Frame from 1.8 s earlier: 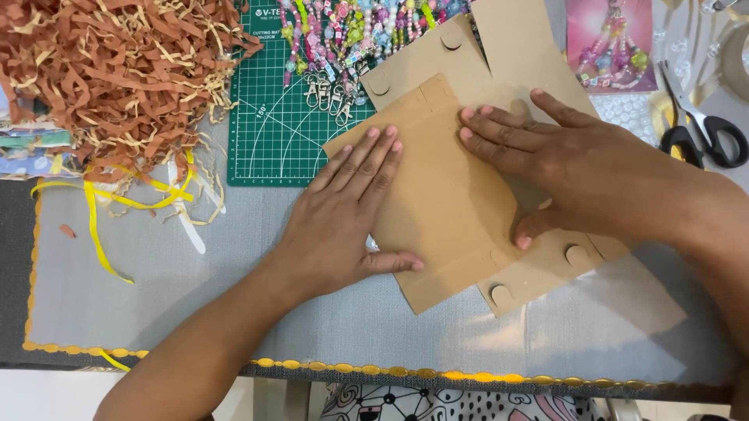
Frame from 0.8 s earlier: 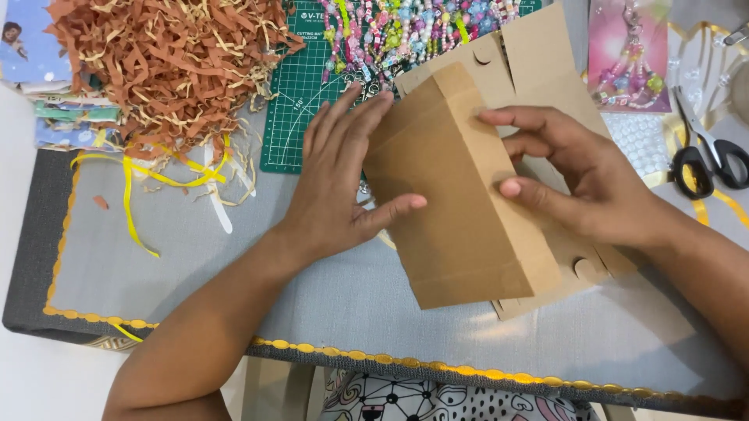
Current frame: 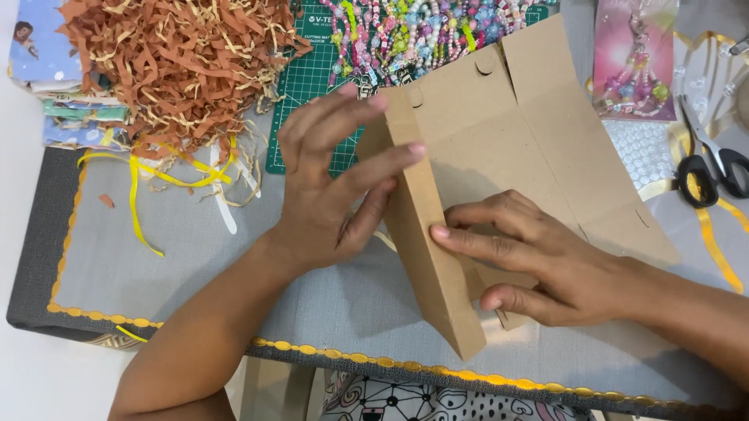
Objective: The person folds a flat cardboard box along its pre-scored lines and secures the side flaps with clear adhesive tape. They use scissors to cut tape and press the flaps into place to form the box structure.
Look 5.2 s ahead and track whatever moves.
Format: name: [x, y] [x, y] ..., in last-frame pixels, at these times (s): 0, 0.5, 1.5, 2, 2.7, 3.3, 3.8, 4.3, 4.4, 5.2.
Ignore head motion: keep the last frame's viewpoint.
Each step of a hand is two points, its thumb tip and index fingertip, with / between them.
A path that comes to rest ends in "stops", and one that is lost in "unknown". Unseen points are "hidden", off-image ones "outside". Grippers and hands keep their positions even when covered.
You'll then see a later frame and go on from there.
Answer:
flat brown cardboard box: [491, 187] [476, 189] [480, 185] [454, 155] [434, 135] [432, 130] [433, 130] [412, 129] [412, 132] [402, 138]
left hand: [387, 175]/[414, 147] [294, 133]/[324, 143] [383, 157]/[370, 113] [369, 145]/[323, 74] [417, 227]/[393, 207] [441, 276]/[442, 275] [407, 315]/[429, 278] [384, 318]/[383, 287] [383, 319]/[383, 288] [357, 306]/[351, 289]
right hand: [489, 299]/[441, 231] [531, 214]/[484, 170] [619, 75]/[625, 27] outside [515, 285]/[520, 271] [510, 280]/[453, 275] [524, 313]/[492, 275] [601, 284]/[580, 281] [601, 283]/[576, 280] [526, 243]/[522, 234]

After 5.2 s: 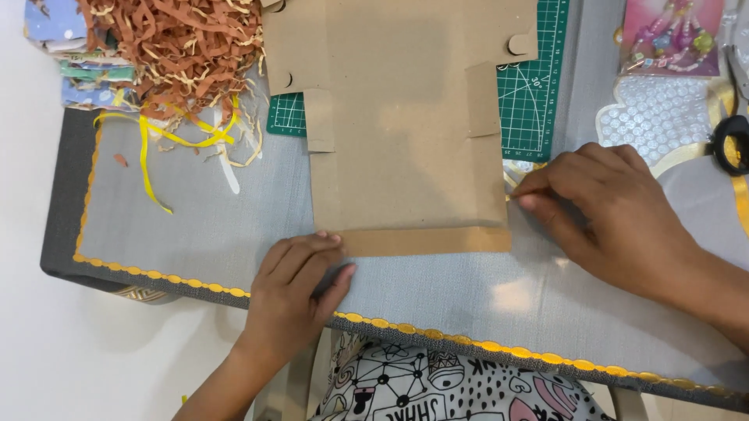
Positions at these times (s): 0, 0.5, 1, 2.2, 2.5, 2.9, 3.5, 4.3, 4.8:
flat brown cardboard box: [401, 94] [406, 92] [418, 103] [391, 133] [392, 125] [390, 123] [386, 127] stops
left hand: [352, 267]/[346, 250] [420, 292]/[419, 283] [422, 242]/[428, 242] [433, 209]/[429, 220] [452, 205]/[496, 194] [480, 227]/[497, 211] [461, 244]/[485, 217] [433, 205]/[474, 213] [391, 250]/[391, 170]
right hand: [530, 208]/[527, 199] [565, 214]/[565, 213] [576, 248]/[569, 198] [551, 232]/[543, 216] [553, 219]/[548, 197] [560, 233]/[521, 215] [556, 226]/[577, 227] [554, 195]/[552, 200] [509, 225]/[501, 220]

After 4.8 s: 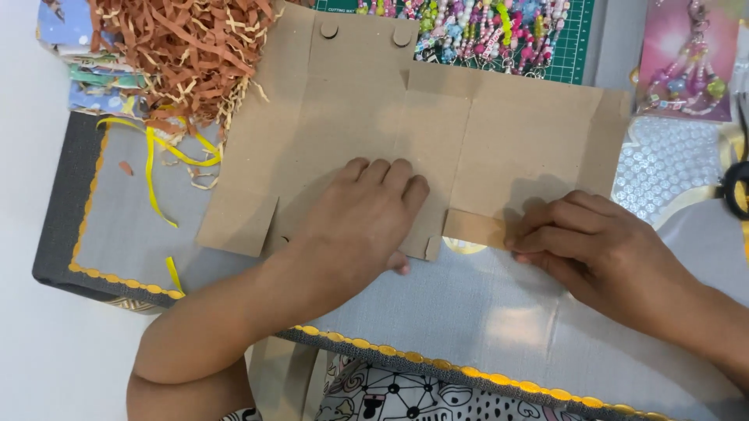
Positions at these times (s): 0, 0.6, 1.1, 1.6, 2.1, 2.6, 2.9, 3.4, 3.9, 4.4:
black-handled scissors: [740, 173] [740, 173] [740, 173] [740, 173] outside outside outside outside [654, 230] [616, 247]
roll of clear tape: outside outside outside outside outside outside outside [694, 148] [559, 166] [531, 194]
left hand: [401, 273]/[407, 193] [401, 191]/[400, 201] [419, 219]/[436, 233] [437, 222]/[436, 231] [430, 214]/[428, 226] [436, 222]/[432, 229] [437, 237]/[445, 208] [512, 191]/[519, 135] [495, 165]/[480, 128] [475, 159]/[477, 156]
right hand: [525, 257]/[518, 252] [509, 257]/[510, 243] [504, 255]/[500, 236] [674, 222]/[678, 199] outside outside outside [717, 198]/[733, 186] [576, 217]/[583, 204] [547, 246]/[570, 225]

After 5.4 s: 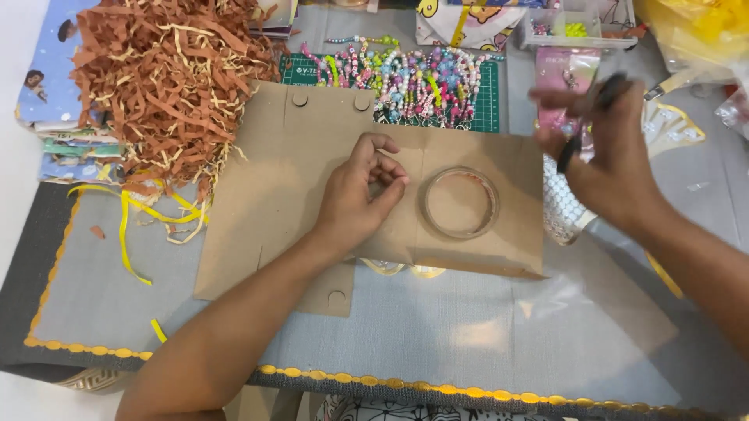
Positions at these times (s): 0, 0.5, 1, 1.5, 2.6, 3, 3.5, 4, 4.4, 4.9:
black-handled scissors: [585, 117] [566, 1] [549, 19] [508, 172] [466, 146] [461, 146] [457, 150] [470, 154] [456, 193] [492, 237]
roll of clear tape: [459, 202] [459, 202] [459, 202] [459, 202] [459, 202] [459, 202] [459, 202] [459, 202] [454, 220] [446, 224]
left hand: [405, 181]/[396, 154] [407, 184]/[401, 155] [408, 187]/[399, 153] [400, 183]/[393, 150] [395, 176]/[400, 132] [397, 177]/[405, 131] [395, 177]/[408, 132] [388, 157]/[381, 121] [399, 189]/[416, 123] [390, 189]/[405, 118]
right hand: [541, 133]/[582, 104] outside outside [533, 182]/[543, 138] [492, 157]/[529, 123] [482, 157]/[519, 124] [472, 157]/[517, 123] [496, 164]/[523, 127] [491, 212]/[492, 146] [530, 236]/[501, 225]

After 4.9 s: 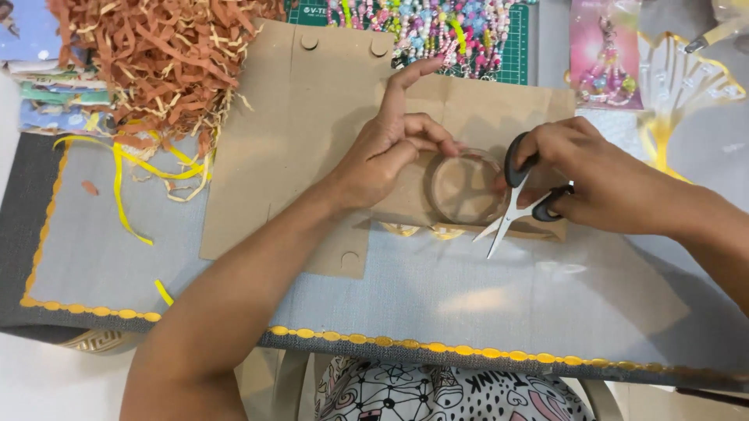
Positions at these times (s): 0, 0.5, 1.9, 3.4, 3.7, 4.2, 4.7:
black-handled scissors: [517, 201] [541, 216] [621, 227] [501, 157] [506, 158] [501, 157] [491, 170]
roll of clear tape: [466, 187] [482, 189] [545, 182] [516, 175] [516, 175] [494, 172] [500, 182]
left hand: [413, 146]/[436, 63] [445, 173]/[447, 74] [465, 163]/[432, 89] [451, 177]/[447, 96] [439, 162]/[435, 93] [409, 141]/[404, 73] [463, 181]/[444, 71]
right hand: [555, 201]/[527, 188] [571, 195]/[548, 189] [591, 208]/[579, 207] [559, 148]/[567, 131] [567, 140]/[575, 133] [525, 188]/[541, 120] [509, 196]/[521, 141]

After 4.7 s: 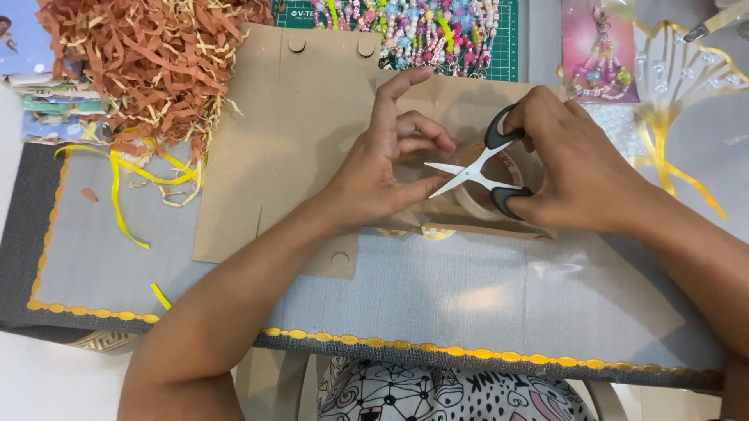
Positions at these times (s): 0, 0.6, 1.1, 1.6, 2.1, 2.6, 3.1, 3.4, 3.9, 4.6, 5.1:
black-handled scissors: [482, 170] [491, 150] [492, 161] [513, 147] [521, 145] [520, 133] [523, 132] [531, 136] [533, 136] [524, 134] [507, 131]
left hand: [450, 182]/[427, 72] [455, 185]/[424, 77] [414, 117]/[380, 54] [390, 88]/[402, 102] [330, 63]/[353, 77] [399, 114]/[391, 103] [373, 94]/[384, 77] [435, 153]/[439, 131] [427, 141]/[426, 123] [171, 152]/[154, 146] [299, 166]/[284, 130]
right hand: [501, 196]/[511, 140] [480, 169]/[508, 131] [483, 171]/[508, 141] [494, 160]/[528, 130] [496, 150]/[535, 125] [492, 144]/[540, 120] [491, 145]/[539, 116] [486, 146]/[538, 118] [486, 146]/[537, 116] [504, 155]/[541, 123] [490, 149]/[536, 117]

